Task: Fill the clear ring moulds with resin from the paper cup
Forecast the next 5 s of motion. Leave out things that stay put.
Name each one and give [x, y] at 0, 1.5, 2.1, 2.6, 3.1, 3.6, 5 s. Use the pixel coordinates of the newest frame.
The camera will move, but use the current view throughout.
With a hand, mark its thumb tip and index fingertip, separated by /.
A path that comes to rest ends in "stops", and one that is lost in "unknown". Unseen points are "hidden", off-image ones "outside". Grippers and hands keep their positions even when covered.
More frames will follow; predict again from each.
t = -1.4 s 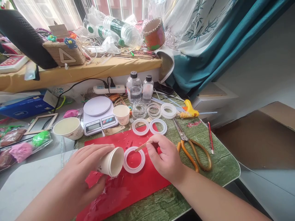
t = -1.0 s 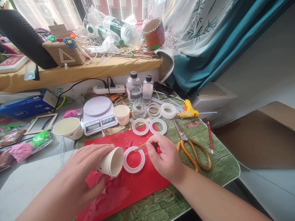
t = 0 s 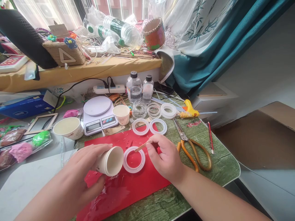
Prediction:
paper cup with resin: [111, 161] [112, 161] [112, 161] [111, 161] [111, 161] [111, 160] [110, 154]
left hand: [99, 172]/[110, 151] [97, 171]/[112, 151] [97, 171]/[113, 151] [98, 170]/[113, 151] [98, 171]/[113, 151] [98, 173]/[112, 150] [104, 164]/[108, 144]

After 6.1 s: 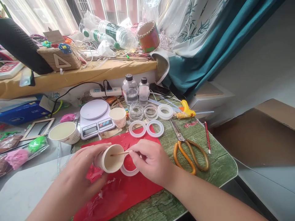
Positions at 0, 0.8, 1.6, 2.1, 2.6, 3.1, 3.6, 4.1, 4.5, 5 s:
paper cup with resin: [111, 158] [110, 155] [116, 160] [116, 159] [115, 161] [118, 163] stops
wooden stir stick: [121, 153] [132, 146] [123, 160] [123, 158] [126, 154] [125, 155] [124, 163] [125, 153] [124, 159] [124, 161]
left hand: [102, 169]/[108, 147] [105, 166]/[108, 147] [107, 168]/[114, 150] [106, 168]/[114, 150] [106, 169]/[111, 151] [110, 169]/[115, 152] stops
right hand: [131, 152]/[130, 160] [143, 144]/[143, 152] [132, 157]/[133, 166] [132, 156]/[135, 166] [135, 152]/[136, 160] [133, 157]/[138, 167] [134, 158]/[139, 167] [135, 154]/[140, 164] [134, 157]/[140, 167] [133, 159]/[137, 168]

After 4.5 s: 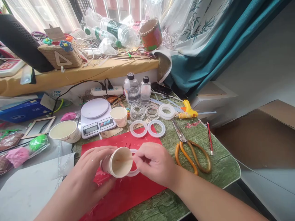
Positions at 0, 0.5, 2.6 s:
right hand: [135, 157]/[141, 168] [135, 159]/[138, 169] [132, 178]/[127, 151]

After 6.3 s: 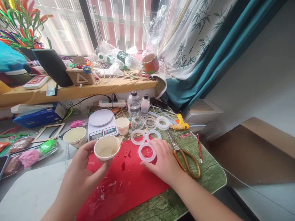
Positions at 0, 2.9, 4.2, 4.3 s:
paper cup with resin: [107, 150] [89, 156] [86, 156] [85, 155]
wooden stir stick: [116, 148] [97, 151] hidden hidden
empty paper cup: [123, 126] [123, 126] [135, 182] [136, 179]
left hand: [110, 157]/[101, 143] [91, 162]/[78, 152] [86, 170]/[77, 160] [85, 170]/[79, 161]
right hand: [143, 161]/[148, 144] [173, 161]/[169, 152] [127, 211]/[133, 180] [128, 215]/[132, 172]

